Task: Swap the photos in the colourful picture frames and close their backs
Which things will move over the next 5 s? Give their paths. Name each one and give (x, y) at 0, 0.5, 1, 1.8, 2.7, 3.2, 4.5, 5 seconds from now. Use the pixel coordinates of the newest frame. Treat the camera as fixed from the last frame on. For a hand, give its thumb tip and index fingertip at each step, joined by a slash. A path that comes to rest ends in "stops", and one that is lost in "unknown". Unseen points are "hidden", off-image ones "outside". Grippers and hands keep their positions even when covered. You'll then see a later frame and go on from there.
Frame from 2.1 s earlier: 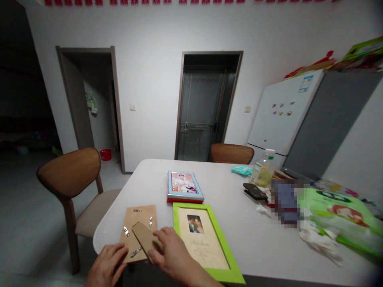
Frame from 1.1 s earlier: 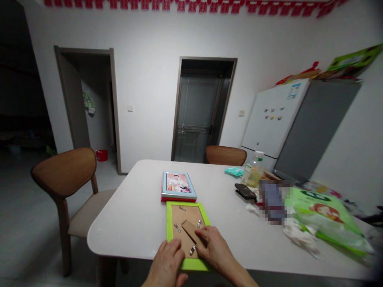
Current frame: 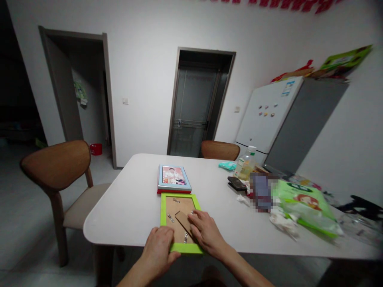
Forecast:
green picture frame: (181, 222) (182, 222) (182, 222) (182, 221) (182, 224) (185, 220) (230, 208) (225, 210)
left hand: (178, 254)/(177, 240) (181, 254)/(176, 228) (178, 256)/(176, 230) (178, 258)/(175, 229) (187, 264)/(183, 233) (198, 253)/(204, 237) (218, 226)/(213, 211) (189, 203)/(190, 191)
right hand: (192, 227)/(187, 219) (194, 218)/(191, 219) (175, 220)/(168, 221) (177, 199)/(177, 202) (178, 195)/(180, 198) (207, 214)/(203, 215) (244, 207)/(239, 202) (223, 197)/(220, 193)

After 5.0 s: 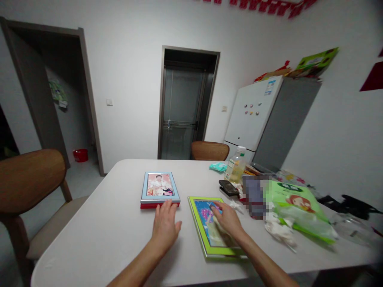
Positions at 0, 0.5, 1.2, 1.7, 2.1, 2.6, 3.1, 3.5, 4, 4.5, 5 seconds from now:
light blue picture frame: (160, 187) (163, 194) (159, 251) (164, 257) (160, 254) (161, 257) (161, 255) (159, 255) (160, 256) stops
pink portrait photo: (160, 185) (163, 193) hidden hidden hidden hidden hidden hidden hidden hidden hidden
left hand: (176, 222)/(176, 206) (156, 217)/(158, 209) (145, 251)/(149, 229) (137, 258)/(136, 234) (137, 265)/(134, 237) (136, 269)/(135, 238) stops
right hand: (214, 209)/(211, 203) (178, 196)/(180, 191) outside outside (167, 264)/(161, 248) (174, 240)/(170, 237) (142, 247)/(141, 253) outside (156, 236)/(154, 233) (157, 231)/(154, 222) (165, 261)/(159, 247)

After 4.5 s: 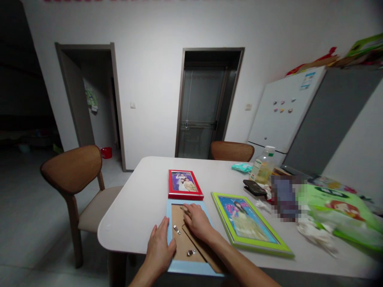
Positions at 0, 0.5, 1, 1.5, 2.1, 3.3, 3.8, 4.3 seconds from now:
light blue picture frame: (191, 235) (191, 235) (196, 237) (195, 235) (195, 235) (203, 232) (197, 233) (196, 229)
brown backing board of the blue frame: (189, 233) (191, 233) (174, 224) (143, 229) stops
pink portrait photo: hidden hidden hidden hidden hidden (180, 213) (171, 230) (165, 227)
cream printed paper insert: hidden hidden (196, 232) (196, 232) (196, 232) (179, 213) (160, 226) (144, 237)
left hand: (171, 240)/(168, 219) (172, 239)/(168, 220) (160, 216)/(160, 220) (130, 222)/(128, 218) (161, 242)/(164, 223) (180, 230)/(183, 207) (154, 243)/(153, 226) (163, 253)/(175, 228)
right hand: (187, 214)/(184, 208) (197, 238)/(191, 227) (186, 225)/(182, 216) (212, 228)/(210, 214) (212, 225)/(208, 216) (210, 215)/(209, 202) (214, 226)/(211, 216) (180, 221)/(180, 204)

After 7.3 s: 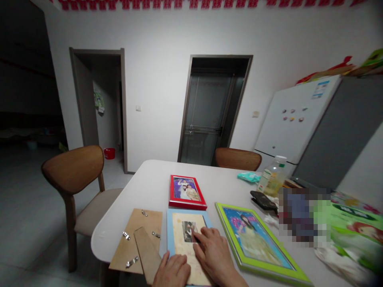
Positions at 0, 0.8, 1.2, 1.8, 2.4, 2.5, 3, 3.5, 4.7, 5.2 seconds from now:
light blue picture frame: (192, 246) (192, 246) (192, 246) (192, 246) (197, 253) stops
brown backing board of the blue frame: (139, 241) (145, 238) (154, 226) (199, 252) (195, 250) (194, 246) stops
right hand: (198, 242)/(193, 234) (184, 237)/(182, 230) (187, 226)/(181, 223) (213, 261)/(208, 245) (204, 257)/(197, 244) (204, 255)/(197, 243) (204, 253)/(198, 245) (205, 255)/(199, 247) (211, 237)/(207, 238) (211, 237)/(208, 239)

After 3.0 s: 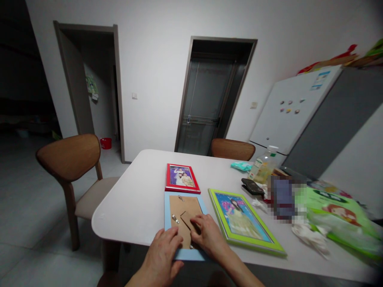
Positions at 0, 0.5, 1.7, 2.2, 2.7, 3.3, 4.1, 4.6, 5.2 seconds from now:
left hand: (179, 264)/(184, 242) (183, 265)/(182, 248) (182, 261)/(182, 243) (181, 265)/(181, 247) (180, 265)/(182, 241) (179, 268)/(180, 251) (178, 265)/(182, 247) (177, 267)/(181, 240) (180, 266)/(180, 244)
right hand: (196, 230)/(190, 224) (196, 231)/(191, 226) (203, 217)/(199, 218) (203, 217)/(200, 219) (201, 215)/(198, 217) (205, 222)/(201, 221) (202, 218)/(199, 220) (204, 222)/(201, 224) (189, 257)/(182, 252)

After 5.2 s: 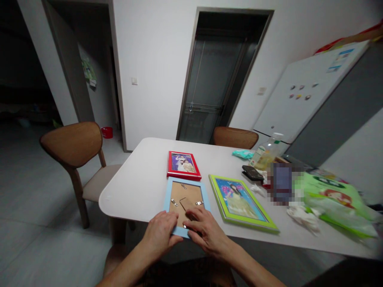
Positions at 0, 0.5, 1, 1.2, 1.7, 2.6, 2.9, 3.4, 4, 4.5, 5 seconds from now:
light blue picture frame: (187, 206) (187, 207) (187, 207) (186, 208) (186, 207) (194, 198) (223, 186) (246, 192) (246, 195) stops
brown backing board of the blue frame: (187, 204) (187, 204) (187, 203) (187, 204) (186, 207) (193, 197) (210, 180) hidden hidden hidden hidden
red picture frame with purple photo: (183, 164) (183, 164) (183, 164) (183, 164) (183, 164) (183, 164) (183, 164) (183, 164) (185, 162) (186, 169) (195, 207)
left hand: (181, 240)/(181, 221) (180, 239)/(180, 221) (178, 240)/(180, 220) (179, 241)/(179, 224) (178, 241)/(180, 217) (182, 226)/(188, 213) (218, 207)/(209, 194) (228, 209)/(224, 193) (185, 178)/(186, 167) (186, 182)/(185, 175) (183, 194)/(173, 180)
right hand: (189, 232)/(182, 228) (188, 241)/(183, 230) (174, 202)/(171, 205) (173, 204)/(170, 208) (183, 184)/(183, 186) unknown

